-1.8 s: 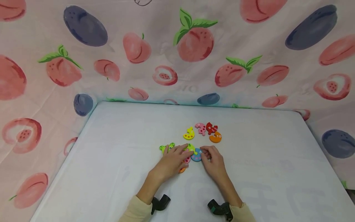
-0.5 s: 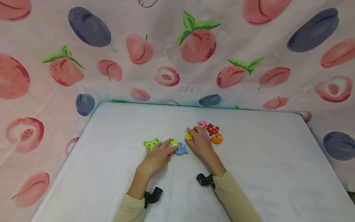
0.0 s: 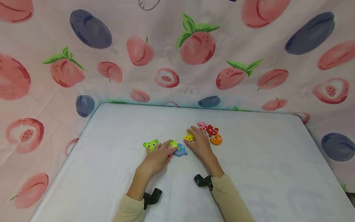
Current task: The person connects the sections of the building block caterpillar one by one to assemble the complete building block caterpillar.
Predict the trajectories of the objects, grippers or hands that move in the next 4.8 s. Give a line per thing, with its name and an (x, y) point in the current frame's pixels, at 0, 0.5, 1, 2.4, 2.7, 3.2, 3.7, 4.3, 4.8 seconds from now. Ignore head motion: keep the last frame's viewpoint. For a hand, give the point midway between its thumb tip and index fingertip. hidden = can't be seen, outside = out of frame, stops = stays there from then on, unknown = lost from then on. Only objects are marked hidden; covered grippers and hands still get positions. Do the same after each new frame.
yellow caterpillar piece: (190, 137) (190, 138) (190, 138) (189, 154) stops
right hand: (187, 135) (187, 136) (187, 136) (184, 152) (184, 152) (184, 152) (183, 153) (185, 153) (187, 154)

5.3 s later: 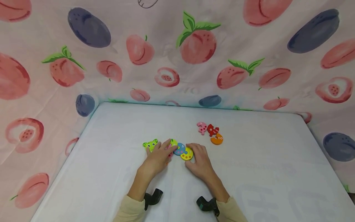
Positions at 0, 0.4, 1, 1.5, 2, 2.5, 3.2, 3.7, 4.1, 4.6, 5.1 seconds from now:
orange caterpillar tail piece: (217, 139) (217, 139) (217, 139) (217, 139) (217, 139) (220, 138) (223, 138) (224, 138) (227, 137) (231, 134) (230, 135)
left hand: (175, 153) (178, 151) (183, 151) stops
right hand: (187, 153) (190, 148) (193, 147) (198, 144) (207, 136) (206, 138) (210, 137) (209, 138) (210, 134) (209, 128) (208, 134)

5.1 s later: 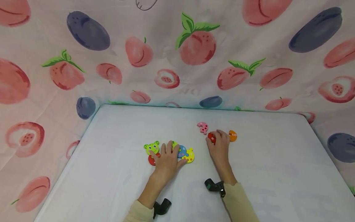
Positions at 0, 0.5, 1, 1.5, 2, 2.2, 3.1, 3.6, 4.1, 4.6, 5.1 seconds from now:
red caterpillar piece: (212, 137) (210, 142) (205, 142) (199, 148) (198, 149) (197, 150) (195, 149) stops
right hand: (210, 136) (207, 139) (202, 139) (195, 145) (194, 148) stops

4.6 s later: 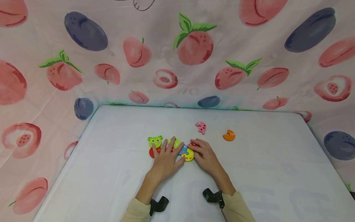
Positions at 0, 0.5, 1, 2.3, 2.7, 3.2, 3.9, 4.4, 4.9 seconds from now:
red caterpillar piece: (193, 146) (193, 147) (195, 151) stops
right hand: (191, 148) (192, 148) (198, 144) (203, 140) (204, 139) (204, 139) (202, 124) (199, 125) (201, 127)

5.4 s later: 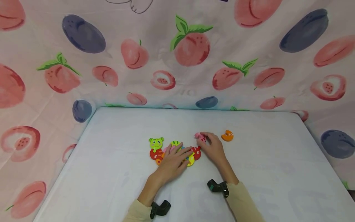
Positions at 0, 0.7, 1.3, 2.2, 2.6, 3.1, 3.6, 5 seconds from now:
pink dotted caterpillar piece: (201, 138) (202, 147) stops
right hand: (200, 136) (201, 145) (200, 146) (198, 146) (198, 146) (199, 146) (203, 143) (220, 140)

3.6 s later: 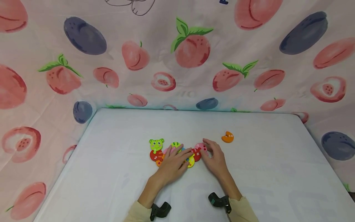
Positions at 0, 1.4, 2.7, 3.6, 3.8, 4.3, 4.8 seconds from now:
orange caterpillar tail piece: (228, 138) (227, 137) (214, 145) (209, 156) stops
right hand: (203, 145) (220, 141) (211, 147) (205, 156) stops

